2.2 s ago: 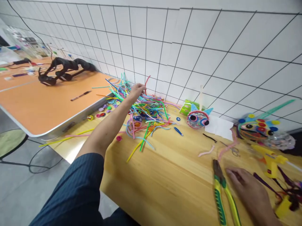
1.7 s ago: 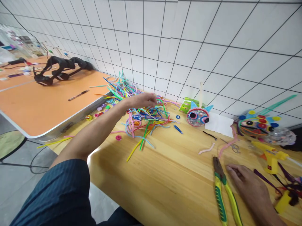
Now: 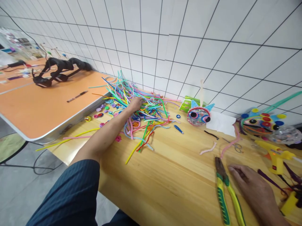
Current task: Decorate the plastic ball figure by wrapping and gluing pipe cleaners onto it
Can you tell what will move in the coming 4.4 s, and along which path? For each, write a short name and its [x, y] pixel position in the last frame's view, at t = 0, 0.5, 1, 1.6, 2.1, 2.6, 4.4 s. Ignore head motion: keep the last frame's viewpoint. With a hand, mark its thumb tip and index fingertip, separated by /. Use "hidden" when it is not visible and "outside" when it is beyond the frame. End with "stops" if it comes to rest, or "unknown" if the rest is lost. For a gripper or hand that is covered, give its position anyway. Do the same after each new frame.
left hand: [141, 101]/[145, 102] [144, 101]/[144, 103] [145, 98]/[145, 98] [141, 93]/[142, 96] [139, 87]/[139, 86] [147, 94]/[149, 94] [150, 98]/[154, 98]

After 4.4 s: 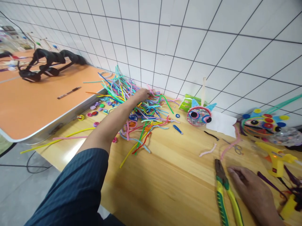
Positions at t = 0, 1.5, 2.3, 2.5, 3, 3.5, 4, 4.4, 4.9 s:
left hand: [148, 96]/[152, 96] [150, 96]/[152, 95] [150, 92]/[150, 93] [146, 91]/[146, 94] [126, 106]/[134, 102] [133, 95]/[132, 97] [127, 105]/[133, 101] [127, 107]/[132, 105] [130, 106]/[136, 104]
right hand: [229, 169]/[228, 171] [229, 169]/[229, 172] [229, 169]/[229, 171] [228, 169]/[228, 171] [229, 168]/[228, 171] [230, 168]/[229, 172] [236, 172]/[235, 171] [175, 125]/[175, 128] [142, 104]/[141, 103]

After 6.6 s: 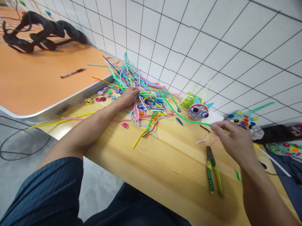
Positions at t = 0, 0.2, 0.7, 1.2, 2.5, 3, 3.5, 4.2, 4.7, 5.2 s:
green pipe cleaner: [178, 116] [200, 129] [194, 143] [197, 152] [191, 150] [191, 151] [191, 106] [175, 96] [174, 73] [258, 77]
pile of colorful pipe cleaners: [138, 90] [140, 88] [150, 94] [161, 95] [146, 91] [146, 91] [143, 90] [143, 86] [144, 87] [146, 88]
left hand: [137, 95]/[140, 94] [137, 91]/[140, 91] [148, 112]/[142, 114] [148, 108]/[142, 109] [139, 73]/[138, 73] [142, 80]/[144, 78] [137, 71]/[139, 71] [146, 81]/[147, 82] unknown
right hand: [211, 123]/[210, 127] [231, 147]/[231, 154] [220, 159]/[216, 161] [218, 161]/[213, 164] [217, 161]/[213, 164] [216, 162]/[212, 164] [213, 118]/[211, 122] [153, 87]/[151, 84] [167, 83]/[169, 87] [211, 100]/[209, 102]

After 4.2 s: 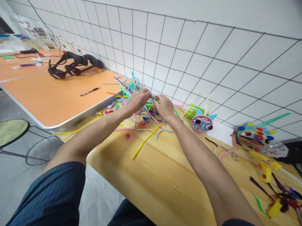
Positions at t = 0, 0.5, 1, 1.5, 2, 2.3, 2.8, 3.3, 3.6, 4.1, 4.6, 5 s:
green pipe cleaner: [174, 109] [170, 89] [236, 95] [197, 156] [177, 168] [177, 168] [177, 168] [177, 168] [177, 168] [176, 165] [208, 173] [215, 168]
long red pipe cleaner: hidden hidden hidden [158, 93] [198, 118] [207, 145] [209, 155] [193, 124] [159, 101] [162, 104] stops
right hand: [154, 101]/[152, 99] [166, 98]/[169, 101] [206, 113]/[206, 115] [195, 164]/[190, 160] [214, 119]/[206, 118] [231, 133]/[224, 135] [233, 142]/[230, 145] [207, 149]/[204, 144] [176, 166]/[177, 163] [177, 166]/[174, 167] [196, 162]/[191, 156] [212, 168]/[209, 162]

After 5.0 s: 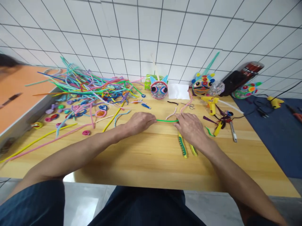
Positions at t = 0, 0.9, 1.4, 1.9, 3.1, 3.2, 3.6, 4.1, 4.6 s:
plastic ball figure with blue ears: [159, 90] [159, 90] [162, 93] [159, 105] stops
green pipe cleaner: [167, 121] [163, 118] [163, 118] [163, 118] [175, 110] [172, 111] [167, 109] [167, 115] [165, 115]
left hand: [155, 121]/[154, 124] [154, 97]/[152, 91] [160, 103]/[157, 92] [163, 115]/[157, 102] stops
right hand: [173, 123]/[171, 120] [165, 101]/[170, 90] [166, 100]/[167, 97] [165, 111]/[164, 106] [172, 111]/[169, 113] [167, 110]/[167, 111] [169, 109]/[168, 112] [161, 112]/[162, 117] [161, 111]/[161, 116]

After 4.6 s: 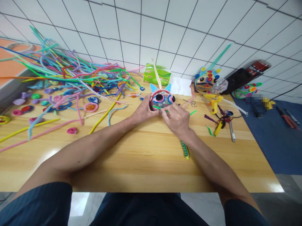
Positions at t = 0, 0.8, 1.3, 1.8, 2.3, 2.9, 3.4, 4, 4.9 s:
plastic ball figure with blue ears: [162, 100] [164, 100] [164, 100] [168, 101] [164, 99] [164, 99] [163, 99] [163, 99] [162, 96]
green pipe cleaner: [168, 112] [171, 110] [171, 110] [182, 107] [177, 108] [175, 108] [172, 109] [177, 105] [177, 100]
left hand: [164, 112]/[157, 95] [162, 111]/[161, 95] [160, 107]/[161, 94] [161, 106]/[159, 98] [166, 110]/[162, 96] [165, 110]/[159, 94] unknown
right hand: [163, 108]/[162, 113] [167, 107]/[166, 111] [168, 107]/[167, 111] [175, 107]/[173, 107] [171, 107]/[170, 109] [172, 106]/[167, 107] [170, 108]/[166, 108] [177, 105]/[176, 106] [176, 103]/[175, 101]

